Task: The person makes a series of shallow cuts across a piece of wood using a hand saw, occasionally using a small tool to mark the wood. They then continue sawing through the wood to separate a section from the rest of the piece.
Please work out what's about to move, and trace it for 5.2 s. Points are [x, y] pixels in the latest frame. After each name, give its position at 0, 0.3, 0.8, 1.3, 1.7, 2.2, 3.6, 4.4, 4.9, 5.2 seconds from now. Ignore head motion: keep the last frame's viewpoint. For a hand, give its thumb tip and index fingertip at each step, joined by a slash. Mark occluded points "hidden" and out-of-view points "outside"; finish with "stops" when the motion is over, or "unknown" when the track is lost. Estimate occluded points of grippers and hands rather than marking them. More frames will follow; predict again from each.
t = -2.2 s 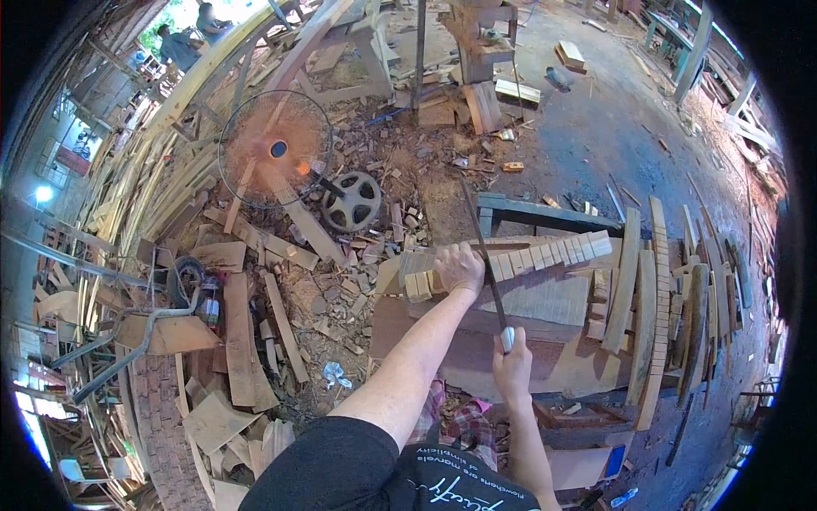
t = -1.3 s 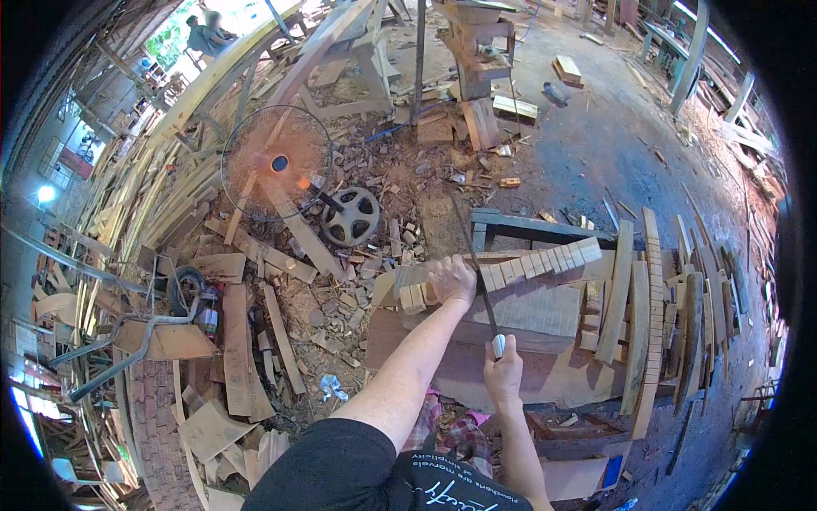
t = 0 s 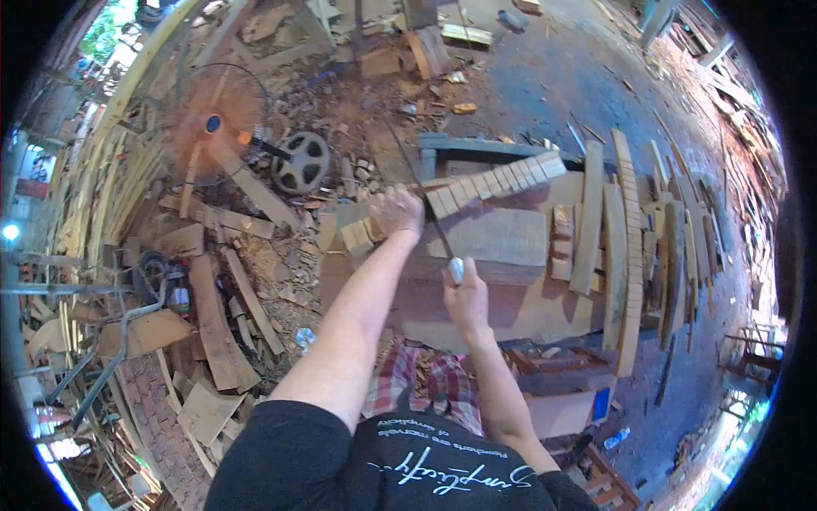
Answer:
hand saw with pale handle: [428, 207] [441, 237] [453, 265] [520, 257] [536, 283] [546, 290] [456, 270] [441, 244] [456, 271] [438, 233]
curved wood piece with saw cuts: [457, 195] [454, 198] [454, 198] [456, 207] [455, 211] [474, 234] [463, 224] stops
left hand: [406, 192]/[402, 194] [409, 193]/[404, 195] [409, 192]/[405, 195] [439, 213]/[419, 208] [442, 231]/[425, 216] [456, 258]/[443, 234] [412, 225]/[401, 221] stops
right hand: [447, 278]/[460, 276] [459, 318]/[470, 318] [474, 351]/[484, 354] [513, 368]/[520, 370] [532, 380]/[543, 379] [545, 383]/[555, 390] [485, 352]/[496, 351] [473, 324]/[485, 323] [477, 333]/[489, 332] [466, 306]/[478, 306]

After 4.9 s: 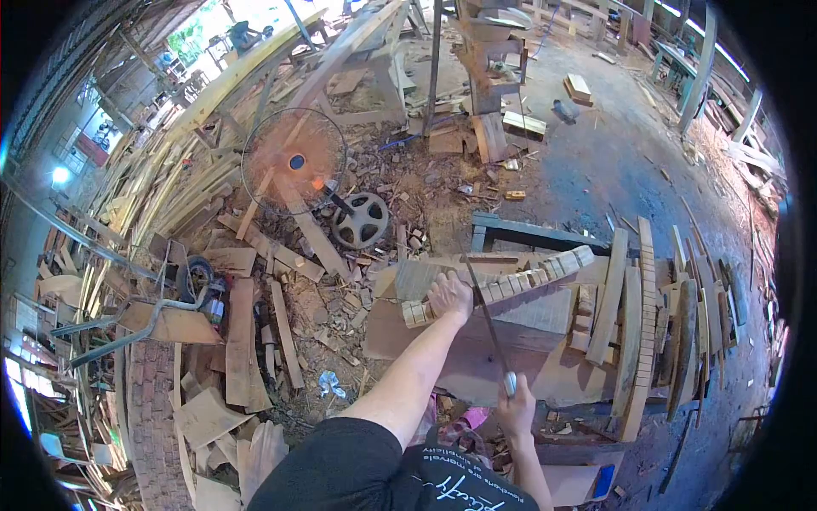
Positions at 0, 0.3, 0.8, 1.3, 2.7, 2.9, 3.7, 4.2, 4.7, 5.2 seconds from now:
hand saw with pale handle: [490, 326] [480, 293] [485, 308] [490, 331] [490, 329] [479, 286] [487, 318] [481, 294] stops
right hand: [500, 381]/[510, 380] [494, 357]/[504, 358] [498, 382]/[508, 385] [500, 393]/[509, 395] [496, 393]/[507, 397] [489, 356]/[500, 359] [495, 382]/[505, 385] [492, 365]/[502, 369] stops

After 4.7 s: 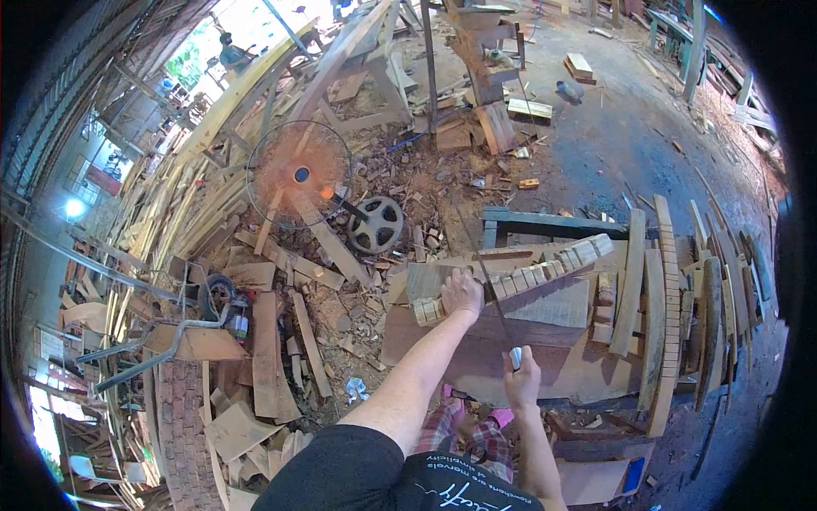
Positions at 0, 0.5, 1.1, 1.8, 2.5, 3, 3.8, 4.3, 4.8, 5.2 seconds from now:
hand saw with pale handle: [490, 286] [491, 288] [503, 320] [490, 282] [500, 311] [496, 299] [498, 308] [499, 308] [492, 287] [497, 303]
right hand: [509, 359]/[519, 363] [509, 360]/[519, 363] [512, 390]/[522, 394] [506, 354]/[517, 357] [513, 385]/[524, 388] [513, 377]/[521, 381] [512, 384]/[521, 389] [509, 376]/[518, 382] [507, 360]/[517, 364] [512, 381]/[523, 385]

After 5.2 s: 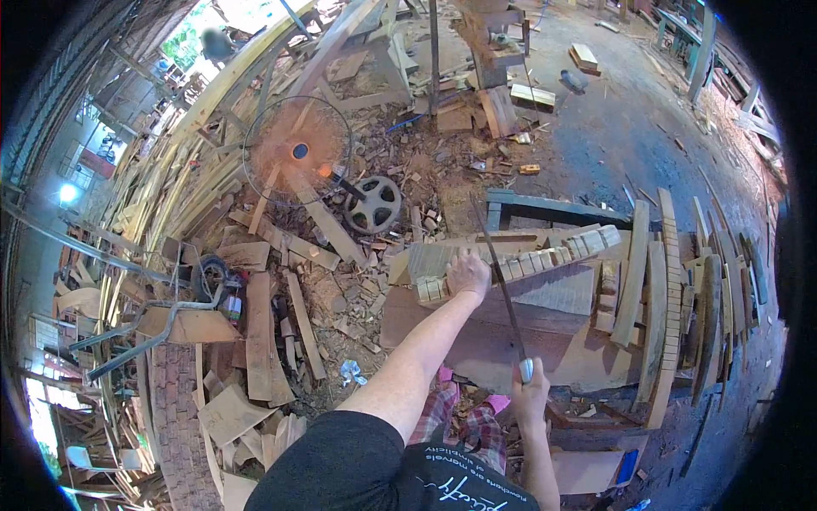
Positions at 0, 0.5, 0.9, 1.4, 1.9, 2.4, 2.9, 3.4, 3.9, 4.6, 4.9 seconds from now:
hand saw with pale handle: [503, 286] [499, 274] [504, 292] [502, 286] [498, 268] [498, 267] [501, 274] [503, 281] [508, 297] [500, 271] [502, 276]
right hand: [517, 367]/[527, 372] [513, 349]/[522, 351] [516, 367]/[526, 369] [513, 355]/[523, 355] [510, 343]/[521, 345] [514, 346]/[524, 350] [515, 352]/[525, 358] [518, 363]/[528, 368] [519, 373]/[528, 378] [513, 346]/[522, 352] [514, 350]/[523, 355]

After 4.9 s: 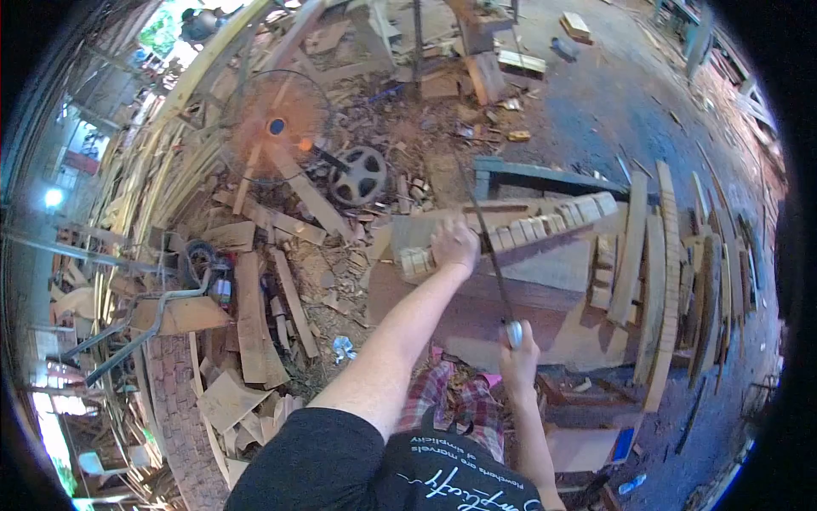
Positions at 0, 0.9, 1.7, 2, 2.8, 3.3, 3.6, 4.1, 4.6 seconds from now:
hand saw with pale handle: [490, 250] [494, 266] [499, 290] [491, 256] [502, 273] [500, 273] [503, 281] [501, 277] [497, 266]
right hand: [505, 330]/[515, 335] [506, 349]/[515, 350] [508, 372]/[517, 371] [500, 337]/[511, 338] [522, 357]/[536, 353] [515, 350]/[529, 350] [515, 358]/[530, 355] [516, 360]/[531, 358] [510, 344]/[525, 343]

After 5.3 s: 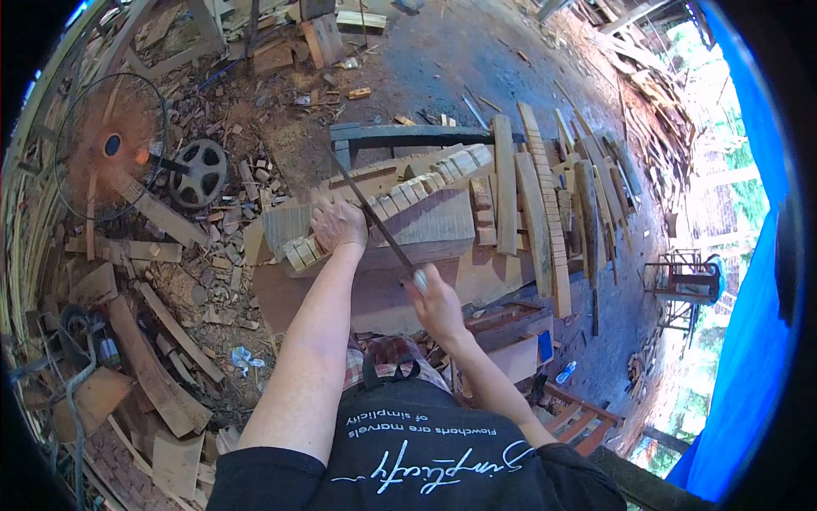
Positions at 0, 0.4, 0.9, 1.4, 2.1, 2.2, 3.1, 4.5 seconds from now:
hand saw with pale handle: [375, 220] [362, 200] [386, 230] [401, 251] [382, 221] stops
right hand: [410, 281]/[426, 276] [397, 267]/[411, 261] [423, 292]/[434, 284] [436, 318]/[448, 309] [404, 277]/[417, 267] [404, 271]/[416, 264] [403, 271]/[416, 265] [395, 267]/[407, 259]

